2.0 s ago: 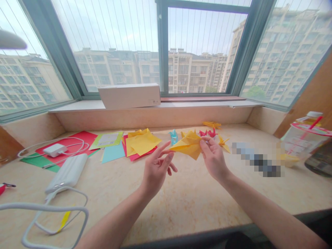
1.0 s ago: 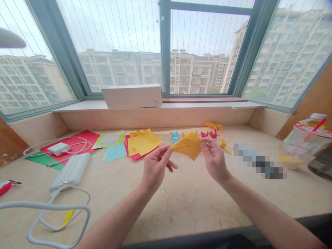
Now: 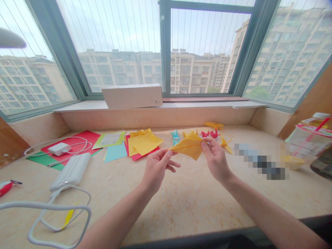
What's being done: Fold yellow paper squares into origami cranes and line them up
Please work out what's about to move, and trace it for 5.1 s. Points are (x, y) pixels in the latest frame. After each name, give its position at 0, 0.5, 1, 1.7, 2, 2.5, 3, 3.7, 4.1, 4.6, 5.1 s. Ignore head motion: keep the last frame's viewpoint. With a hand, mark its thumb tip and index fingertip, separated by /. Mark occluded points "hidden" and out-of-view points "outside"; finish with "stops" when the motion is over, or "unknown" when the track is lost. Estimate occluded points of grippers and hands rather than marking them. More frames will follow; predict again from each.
partly folded yellow origami paper: (189, 147) (189, 147) (191, 146) (192, 146) (193, 145) (193, 147) (187, 159) (188, 157) (183, 151) (190, 158) (188, 156)
left hand: (173, 151)/(177, 152) (173, 152)/(178, 153) (174, 151)/(179, 157) (173, 150)/(176, 157) (169, 149)/(174, 158) (175, 153)/(175, 162) (192, 169)/(190, 163) (188, 162)/(190, 166) (183, 156)/(185, 159) (190, 163)/(190, 166) (185, 159)/(186, 163)
right hand: (202, 142)/(202, 141) (202, 142)/(201, 140) (204, 141)/(203, 140) (205, 141)/(203, 139) (206, 140)/(204, 139) (206, 140)/(203, 139) (193, 151)/(191, 150) (197, 146)/(192, 148) (190, 159)/(181, 152) (196, 147)/(189, 150) (199, 145)/(194, 154)

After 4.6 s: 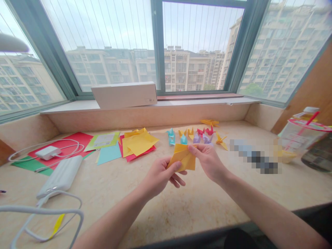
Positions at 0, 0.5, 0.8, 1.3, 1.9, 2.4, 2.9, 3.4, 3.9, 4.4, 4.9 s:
partly folded yellow origami paper: (184, 157) (182, 155) (185, 138) (171, 151) (168, 151) (171, 155) (176, 152) (177, 148) (181, 146) stops
left hand: (184, 162)/(185, 165) (179, 159)/(180, 163) (170, 150)/(174, 157) (170, 152)/(175, 151) (169, 151)/(169, 146) (174, 157)/(165, 144) (176, 156)/(179, 149) (177, 158)/(180, 148) (180, 161)/(185, 155) (182, 163)/(186, 157) (182, 161)/(184, 161)
right hand: (189, 146)/(183, 149) (193, 143)/(188, 152) (197, 143)/(192, 144) (180, 169)/(172, 160) (184, 163)/(176, 160) (185, 162)/(178, 161) (183, 161)/(179, 160) (184, 153)/(184, 153) (188, 150)/(188, 148) stops

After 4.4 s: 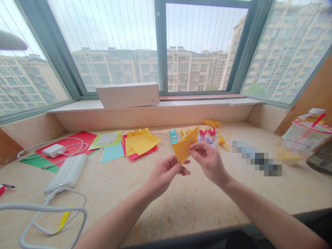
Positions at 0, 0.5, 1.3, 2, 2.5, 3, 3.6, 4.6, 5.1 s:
partly folded yellow origami paper: (184, 147) (183, 146) (183, 148) (180, 146) (181, 148) (181, 148) (185, 148) (184, 145) (186, 156)
left hand: (185, 163)/(189, 157) (184, 161)/(187, 161) (187, 164)/(187, 166) (183, 160)/(185, 164) (183, 161)/(183, 165) (185, 163)/(185, 168) (186, 165)/(190, 166) (176, 154)/(176, 161) (176, 158)/(177, 166)
right hand: (190, 151)/(191, 150) (190, 152)/(191, 151) (189, 152)/(194, 151) (197, 144)/(193, 142) (191, 154)/(189, 150) (190, 150)/(194, 147) (190, 149)/(193, 137) (188, 152)/(195, 134) (188, 151)/(188, 146)

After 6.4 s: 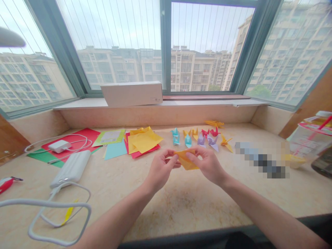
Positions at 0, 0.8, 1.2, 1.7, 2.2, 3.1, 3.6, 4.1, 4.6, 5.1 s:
partly folded yellow origami paper: (187, 158) (186, 163) (186, 163) (185, 165) (185, 165) (185, 159) (186, 153) (184, 159) (183, 150) (188, 151)
left hand: (181, 155)/(179, 156) (178, 152)/(179, 158) (179, 154)/(178, 157) (180, 154)/(178, 157) (180, 154)/(178, 157) (176, 150)/(176, 154) (177, 154)/(178, 155) (183, 156)/(183, 160) (179, 152)/(179, 151) (187, 160)/(187, 160)
right hand: (187, 154)/(184, 153) (191, 163)/(180, 159) (190, 162)/(180, 157) (191, 164)/(180, 160) (189, 165)/(180, 160) (187, 167)/(179, 156) (189, 159)/(184, 154) (190, 163)/(182, 160) (189, 158)/(185, 147) (188, 157)/(187, 150)

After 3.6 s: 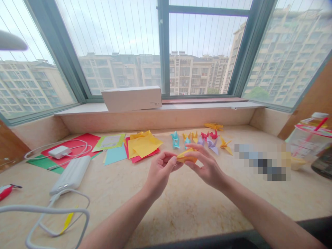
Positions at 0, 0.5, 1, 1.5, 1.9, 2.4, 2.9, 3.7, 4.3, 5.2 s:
partly folded yellow origami paper: (186, 156) (184, 163) (183, 154) (188, 154) (189, 157) (189, 156) (187, 153) (185, 157) (182, 157) (182, 157)
left hand: (177, 157)/(178, 158) (183, 159)/(183, 164) (179, 156)/(179, 154) (187, 164)/(187, 164) (192, 171)/(188, 161) (188, 167)/(189, 165) (186, 163)/(186, 158) (184, 162)/(181, 150) (186, 163)/(179, 162) (185, 160)/(175, 148)
right hand: (189, 162)/(184, 158) (190, 166)/(182, 164) (189, 162)/(185, 150) (188, 160)/(187, 153) (190, 157)/(191, 159) (192, 156)/(191, 159) (188, 158)/(189, 147) (189, 164)/(186, 149) (187, 160)/(188, 158) (188, 162)/(184, 159)

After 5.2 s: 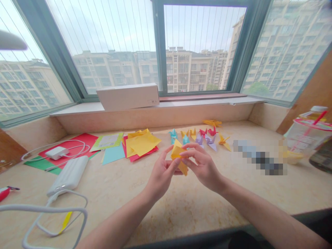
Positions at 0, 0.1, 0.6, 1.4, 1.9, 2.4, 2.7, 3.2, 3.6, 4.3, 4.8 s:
partly folded yellow origami paper: (178, 155) (178, 155) (177, 156) (178, 158) (184, 157) (185, 157) (184, 154) (185, 151) (180, 147) (184, 148) (186, 148)
left hand: (181, 158)/(172, 146) (181, 158)/(173, 146) (182, 160)/(184, 164) (184, 164)/(183, 166) (188, 165)/(192, 174) (194, 173)/(194, 175) (190, 169)/(191, 173) (190, 167)/(190, 171) (185, 162)/(185, 165) (190, 168)/(189, 169) (183, 160)/(189, 166)
right hand: (184, 160)/(180, 157) (185, 159)/(180, 157) (183, 159)/(181, 160) (183, 158)/(182, 161) (188, 153)/(188, 158) (189, 152)/(188, 156) (189, 150)/(189, 153) (190, 150)/(191, 147) (192, 147)/(193, 138) (184, 152)/(181, 154) (184, 150)/(181, 152)

